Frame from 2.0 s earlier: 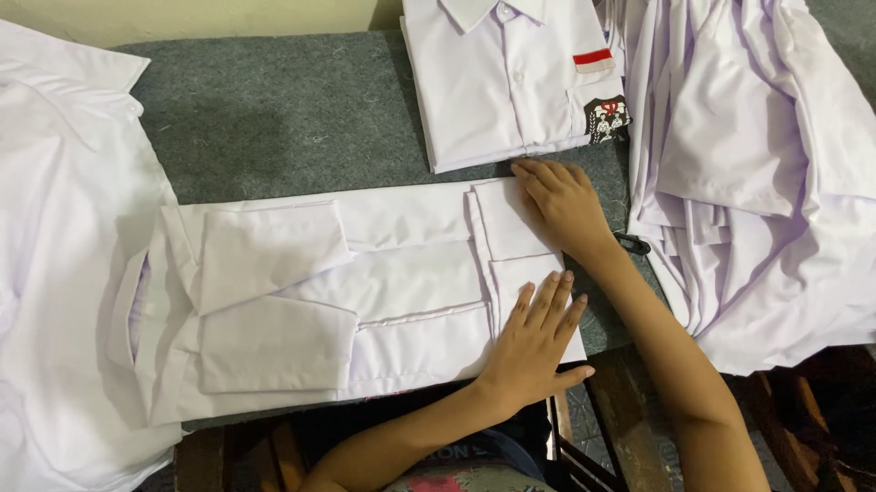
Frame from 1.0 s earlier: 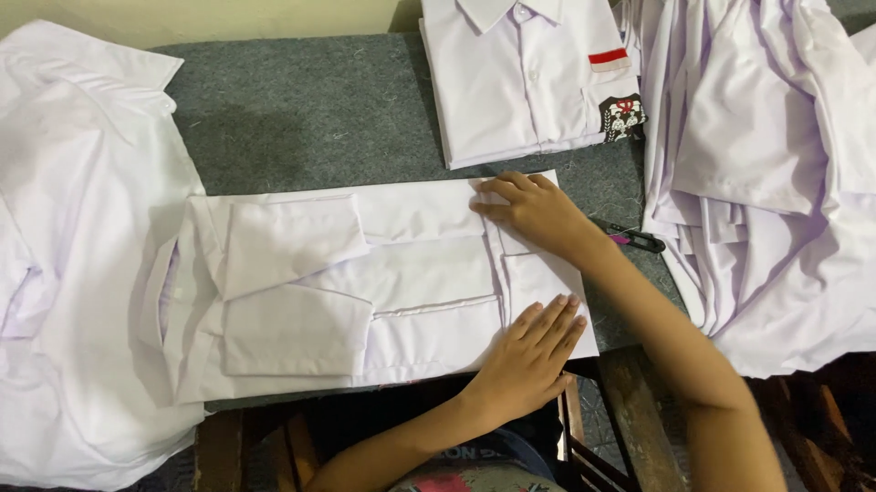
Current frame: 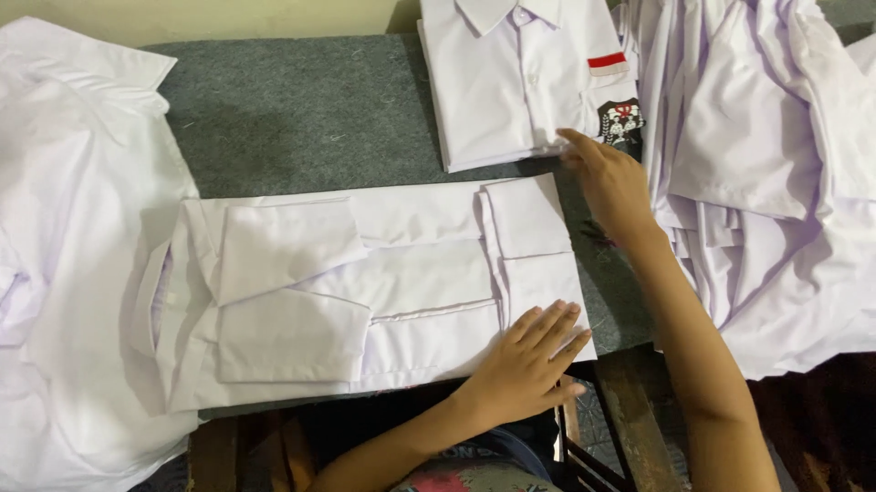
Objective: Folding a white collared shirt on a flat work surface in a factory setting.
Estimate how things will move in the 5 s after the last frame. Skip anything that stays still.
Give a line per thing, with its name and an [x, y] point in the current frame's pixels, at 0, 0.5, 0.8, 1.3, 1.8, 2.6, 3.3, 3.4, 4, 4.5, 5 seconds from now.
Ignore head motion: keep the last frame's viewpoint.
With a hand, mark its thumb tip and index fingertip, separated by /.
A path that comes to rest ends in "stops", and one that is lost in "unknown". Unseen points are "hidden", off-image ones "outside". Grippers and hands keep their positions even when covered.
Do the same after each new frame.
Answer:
white collared shirt with crest patch: [372, 291] [372, 291] [372, 291] [372, 291] [372, 291] [372, 291] [372, 291] [372, 291] [351, 295] [314, 285] [305, 269]
left hand: [583, 391]/[589, 329] [542, 289]/[535, 245] [541, 292]/[532, 246] [498, 301]/[496, 254] [510, 355]/[493, 350] [508, 333]/[507, 290] [542, 333]/[532, 276] [562, 323]/[550, 264] [478, 265]/[480, 219] [361, 276]/[369, 231] [240, 342]/[249, 303]
right hand: [570, 158]/[562, 131] [546, 265]/[540, 229] [543, 261]/[543, 223] [501, 240]/[503, 203] [531, 279]/[518, 254] [499, 250]/[500, 206] [576, 219]/[575, 212] [577, 237]/[578, 235] [519, 260]/[496, 243] [343, 305]/[325, 242] [188, 317]/[178, 267]

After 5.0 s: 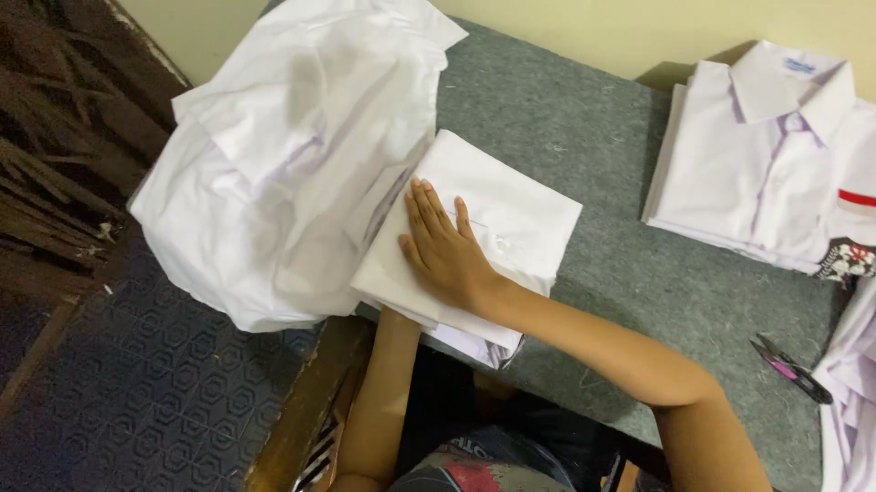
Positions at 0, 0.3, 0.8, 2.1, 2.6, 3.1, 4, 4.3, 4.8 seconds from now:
white collared shirt with crest patch: [469, 246] [467, 242] [462, 248] [455, 250] [487, 257] [620, 316] [617, 335] [617, 335] [601, 333]
left hand: [396, 276]/[408, 249] [372, 288]/[384, 262] [380, 267]/[391, 236] [367, 293]/[352, 304] [376, 247]/[371, 247] [542, 213]/[533, 207] [536, 239]/[512, 228] [499, 324]/[500, 333] [490, 378]/[470, 382]
right hand: [401, 238]/[406, 196] [396, 234]/[401, 194] [388, 239]/[394, 203] [480, 178]/[504, 179] [529, 211]/[556, 224] [688, 329]/[686, 349] [712, 342]/[757, 327] [579, 282]/[558, 251] [530, 271]/[515, 234]

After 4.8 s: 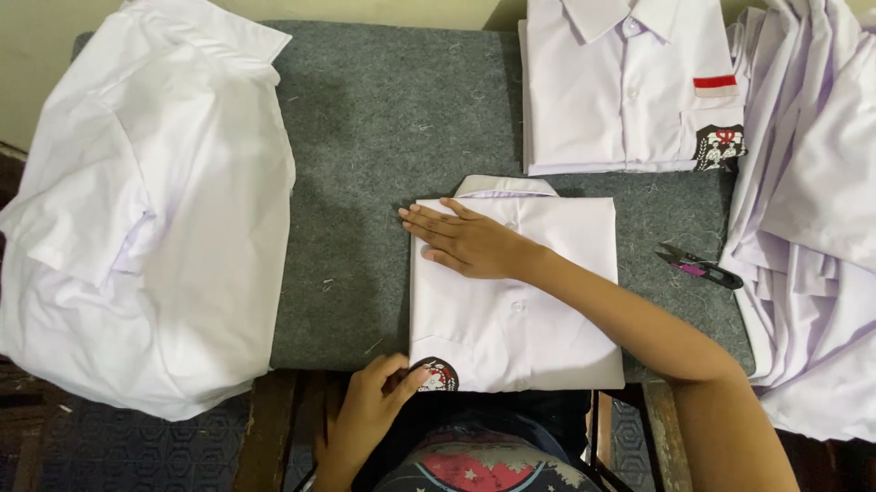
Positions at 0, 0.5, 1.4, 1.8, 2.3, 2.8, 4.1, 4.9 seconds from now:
left hand: [425, 374]/[410, 383] [416, 376]/[406, 357] [462, 305]/[448, 259] [463, 266]/[461, 223] [463, 265]/[460, 225] [454, 294]/[463, 257] [490, 331]/[503, 288] [492, 337]/[504, 294]
right hand: [428, 256]/[402, 224] [426, 252]/[400, 224] [465, 257]/[439, 243] [487, 367]/[485, 317] [619, 297]/[613, 312] [631, 320]/[629, 320] [606, 371]/[607, 350] [592, 337]/[593, 342]

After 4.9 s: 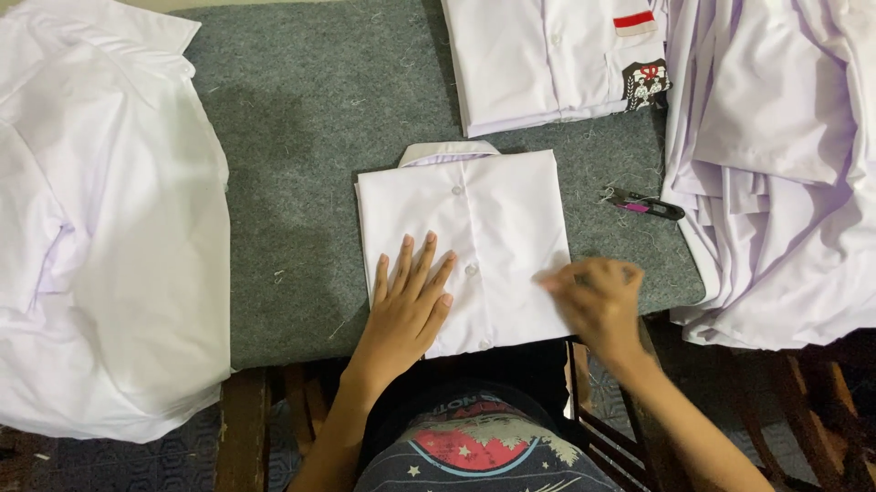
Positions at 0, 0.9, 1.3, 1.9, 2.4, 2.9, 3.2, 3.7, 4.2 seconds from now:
left hand: [448, 298]/[455, 254] [464, 268]/[460, 221] [467, 271]/[461, 223] [423, 217]/[409, 175] [401, 237]/[363, 200] [383, 278]/[338, 238] [388, 287]/[354, 245] [385, 292]/[363, 276] [388, 279]/[370, 300]
right hand: [547, 284]/[550, 289] [479, 216]/[472, 178] [494, 194]/[500, 158] [454, 214]/[452, 175] [518, 194]/[521, 157] [498, 274]/[496, 215] [582, 247]/[597, 200] [577, 265]/[586, 217] [598, 255]/[591, 228]

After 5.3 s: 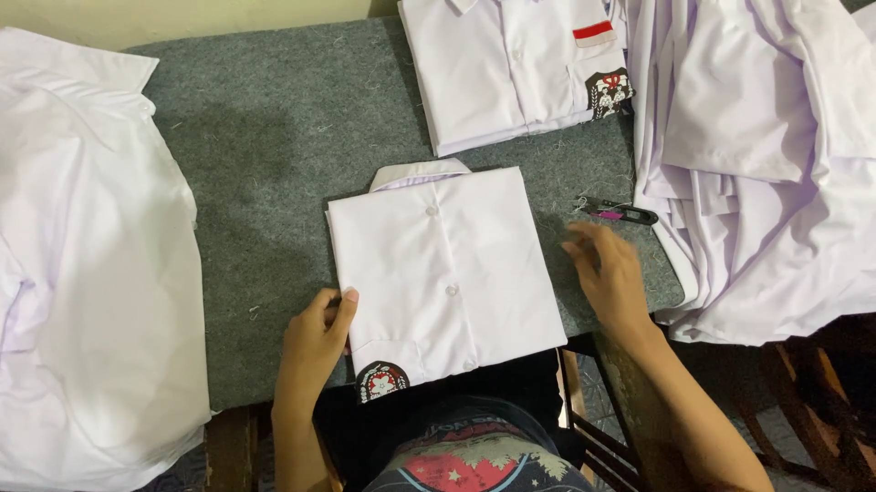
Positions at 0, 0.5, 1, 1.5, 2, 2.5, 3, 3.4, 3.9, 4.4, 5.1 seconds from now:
white collared shirt with crest patch: [445, 276] [444, 276] [443, 276] [420, 278] [391, 230] [419, 266] [429, 267] [439, 265] stops
left hand: [354, 296]/[355, 313] [352, 295]/[355, 311] [350, 290]/[356, 312] [332, 259]/[339, 267] [459, 212]/[445, 221] [515, 246]/[509, 244] [464, 280]/[472, 264] [338, 261]/[335, 275] [323, 199]/[320, 203] [322, 184]/[332, 183] [318, 195]/[322, 178]
right hand: [565, 245]/[568, 230] [517, 219]/[529, 207] [576, 183]/[569, 181] [491, 281]/[473, 244] [434, 225]/[398, 233] [503, 211]/[473, 229] [506, 215]/[513, 195] [511, 194]/[516, 182] [503, 158]/[504, 159] [495, 164]/[497, 153] [499, 166]/[501, 156]

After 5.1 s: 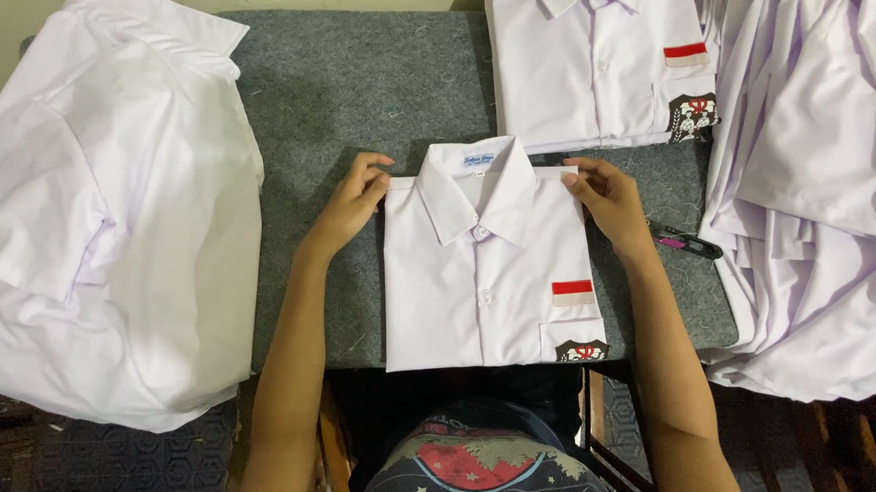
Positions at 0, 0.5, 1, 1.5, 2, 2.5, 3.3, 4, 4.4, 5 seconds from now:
left hand: [383, 179]/[389, 164] [384, 177]/[385, 161] [382, 179]/[388, 167] [391, 186]/[385, 166] [462, 207]/[460, 163] [473, 147]/[473, 153] [485, 143]/[479, 146] [464, 206]/[448, 159] [469, 208]/[449, 161] [400, 277]/[388, 274]
right hand: [564, 176]/[567, 166] [564, 179]/[571, 167] [562, 181]/[576, 167] [563, 184]/[576, 171] [479, 218]/[491, 170] [459, 246]/[451, 197] [460, 247]/[452, 202] [486, 195]/[502, 150] [485, 196]/[500, 156] [566, 247]/[590, 225]

